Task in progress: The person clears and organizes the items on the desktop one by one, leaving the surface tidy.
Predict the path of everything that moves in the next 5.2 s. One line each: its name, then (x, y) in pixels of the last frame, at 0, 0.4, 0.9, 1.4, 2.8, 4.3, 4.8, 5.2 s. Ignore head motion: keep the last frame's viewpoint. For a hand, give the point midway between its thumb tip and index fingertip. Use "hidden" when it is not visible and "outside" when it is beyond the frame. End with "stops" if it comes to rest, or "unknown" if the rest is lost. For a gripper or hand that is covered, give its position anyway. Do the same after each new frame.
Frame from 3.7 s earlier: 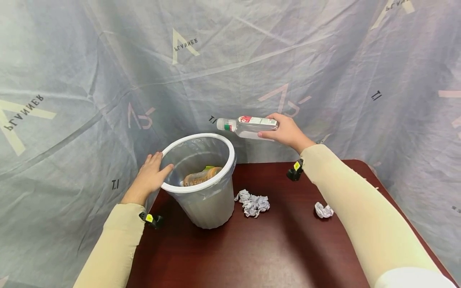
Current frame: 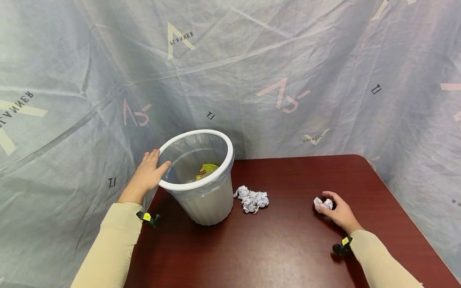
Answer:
crumpled white paper ball: (323, 205) (322, 205) (326, 195) (313, 167) (242, 135) (212, 171) stops
right hand: (320, 200) (318, 206) (321, 194) (309, 167) (236, 137) (247, 145) (258, 167) (258, 184)

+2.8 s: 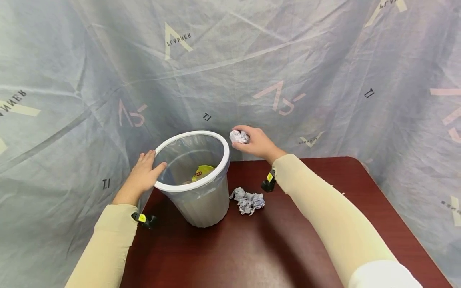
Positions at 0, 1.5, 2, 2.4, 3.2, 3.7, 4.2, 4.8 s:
crumpled white paper ball: (239, 137) (208, 173) stops
crumpled white paper ball: (257, 201) (257, 201) (257, 201) (257, 201) (257, 202) (258, 198) (261, 176) (258, 147)
right hand: (233, 138) (244, 147) (254, 169) (254, 185) (255, 202) (257, 198) (260, 176) (256, 148)

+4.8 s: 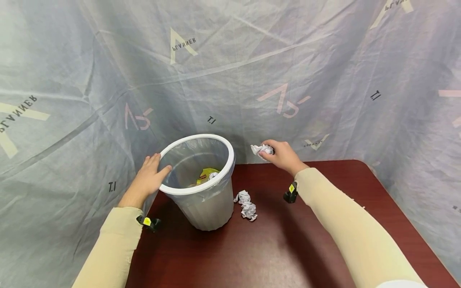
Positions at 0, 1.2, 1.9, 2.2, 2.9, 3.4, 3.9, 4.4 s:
crumpled white paper ball: (262, 150) (218, 164) (194, 179) stops
crumpled white paper ball: (249, 211) (249, 211) (249, 211) (249, 211) (249, 212) (248, 210) (251, 204) (258, 171)
right hand: (260, 151) (210, 143) (238, 143) (249, 157) (250, 200) (249, 210) (253, 204) (260, 171)

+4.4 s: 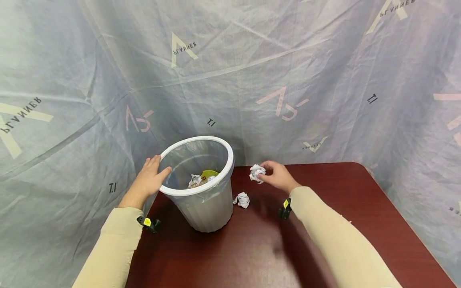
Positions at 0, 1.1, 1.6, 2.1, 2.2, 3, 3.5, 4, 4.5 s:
crumpled white paper ball: (257, 173) (221, 138) (203, 174) stops
crumpled white paper ball: (243, 200) (243, 200) (243, 200) (243, 200) (243, 200) (242, 199) (242, 201) (257, 185) (259, 143)
right hand: (259, 173) (224, 135) (225, 134) (245, 144) (248, 150) (241, 194) (242, 203) (258, 185) (261, 146)

